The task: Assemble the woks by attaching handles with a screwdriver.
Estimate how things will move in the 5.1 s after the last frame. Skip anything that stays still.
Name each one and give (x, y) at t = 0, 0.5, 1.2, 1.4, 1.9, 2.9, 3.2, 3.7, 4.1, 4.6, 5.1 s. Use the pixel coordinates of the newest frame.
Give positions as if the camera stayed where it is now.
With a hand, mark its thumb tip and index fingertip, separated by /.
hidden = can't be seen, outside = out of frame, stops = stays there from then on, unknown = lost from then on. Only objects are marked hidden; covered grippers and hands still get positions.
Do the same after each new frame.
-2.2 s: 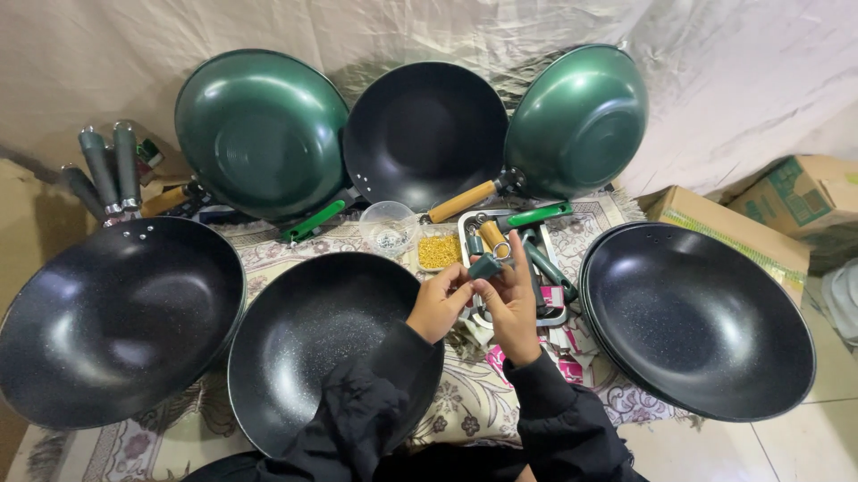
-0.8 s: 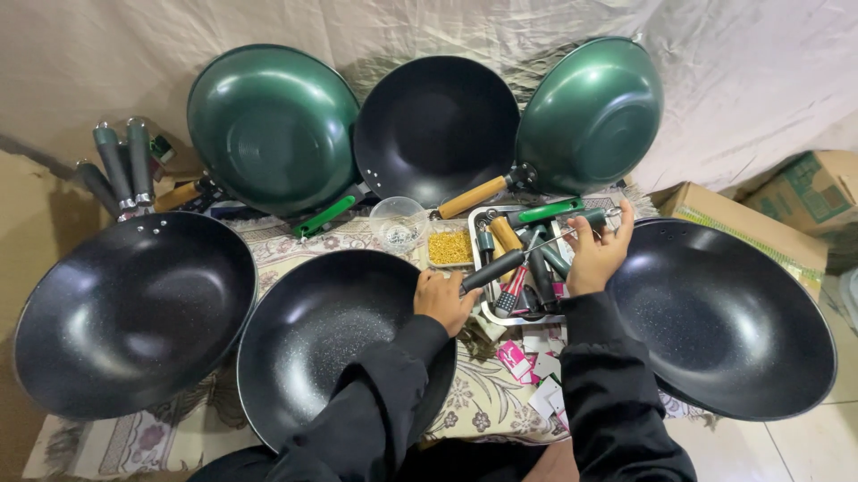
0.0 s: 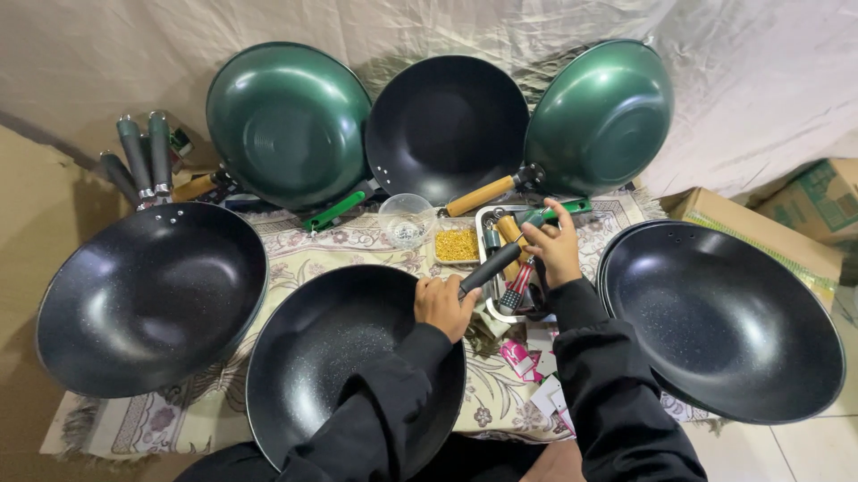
ring bolt with dark green end cap: (538, 221) (531, 234) (528, 235) (528, 234) (527, 235) (526, 233) (528, 233) (528, 232) (527, 233) stops
right hand: (523, 224)/(548, 200) (514, 242)/(536, 218) (533, 235)/(541, 217) (531, 236)/(540, 216) (533, 233)/(538, 221) (536, 236)/(540, 215) (535, 231)/(539, 215) (538, 235)/(540, 218) (539, 234)/(540, 213) (532, 234)/(536, 213) (528, 234)/(529, 212)

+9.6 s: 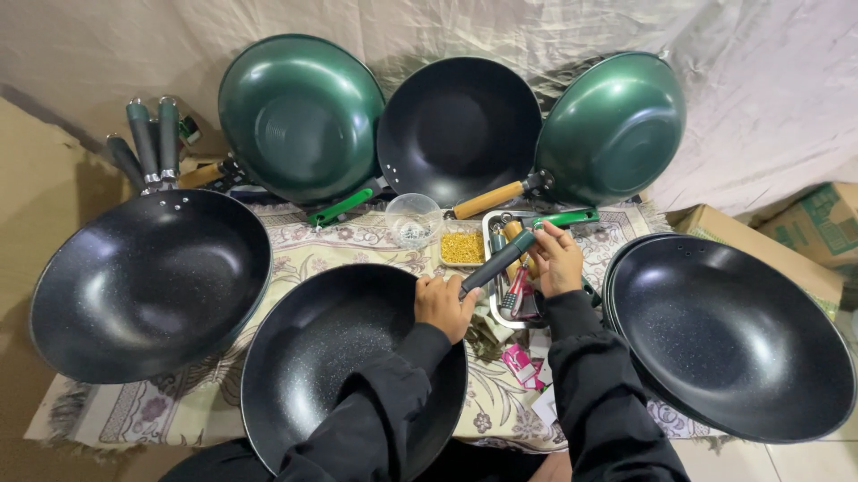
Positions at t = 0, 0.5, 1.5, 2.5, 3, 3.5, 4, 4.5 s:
right hand: (536, 229)/(543, 221) (544, 231)/(547, 223) (557, 223)/(551, 235) (538, 238)/(541, 229) (537, 233)/(537, 229) (542, 229)/(541, 232) stops

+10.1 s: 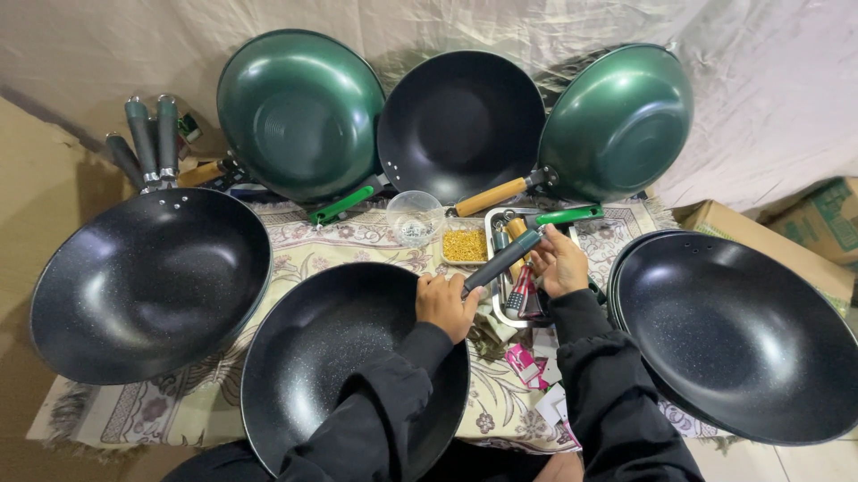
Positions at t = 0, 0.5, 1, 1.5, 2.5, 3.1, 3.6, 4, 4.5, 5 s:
left hand: (482, 291)/(463, 289) (481, 290)/(463, 288) (480, 290)/(462, 289) (479, 290)/(462, 287) (480, 289)/(461, 292) (482, 293)/(462, 289) (483, 294)/(463, 289) (474, 300)/(461, 293) (465, 306)/(460, 291) (464, 308)/(459, 298)
right hand: (548, 222)/(548, 234) (549, 223)/(544, 231) (549, 218)/(548, 235) (547, 219)/(536, 224) (537, 213)/(539, 233) (528, 220)/(549, 237) (550, 231)/(543, 231) (547, 249)/(541, 237) (543, 236)/(536, 235) (544, 239)/(538, 238)

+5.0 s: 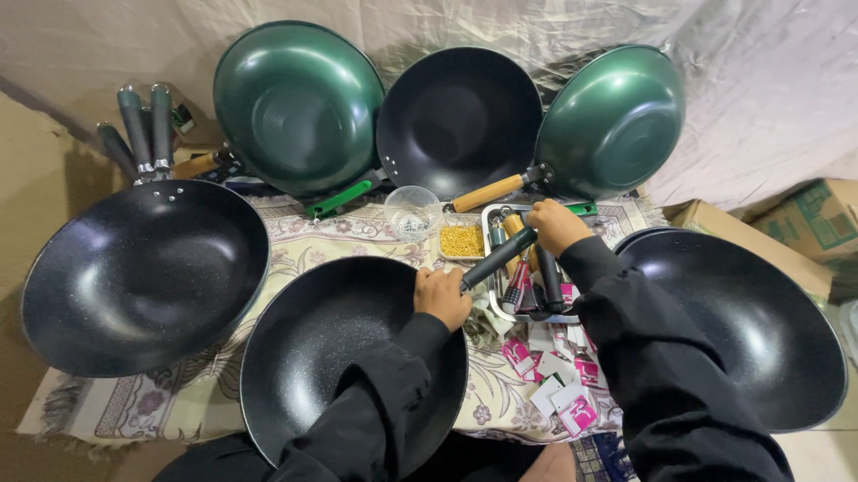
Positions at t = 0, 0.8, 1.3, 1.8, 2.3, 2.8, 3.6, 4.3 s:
black wok handle grip: (491, 264) (493, 252) (489, 265) (496, 297) stops
small gold safety pin: hidden hidden hidden hidden (452, 238) (459, 227) (449, 221) (455, 219)
left hand: (463, 296)/(458, 286) (465, 292)/(460, 279) (474, 301)/(470, 277) (446, 264)/(445, 263) (448, 255)/(448, 252) (452, 233)/(453, 228) (442, 228)/(442, 214) (456, 225)/(452, 218)
right hand: (540, 231)/(535, 229) (531, 216)/(532, 221) (486, 226)/(487, 233) (458, 263)/(458, 255) (458, 242)/(458, 245) (465, 229)/(465, 224) (458, 224)/(459, 220) (457, 221)/(457, 218)

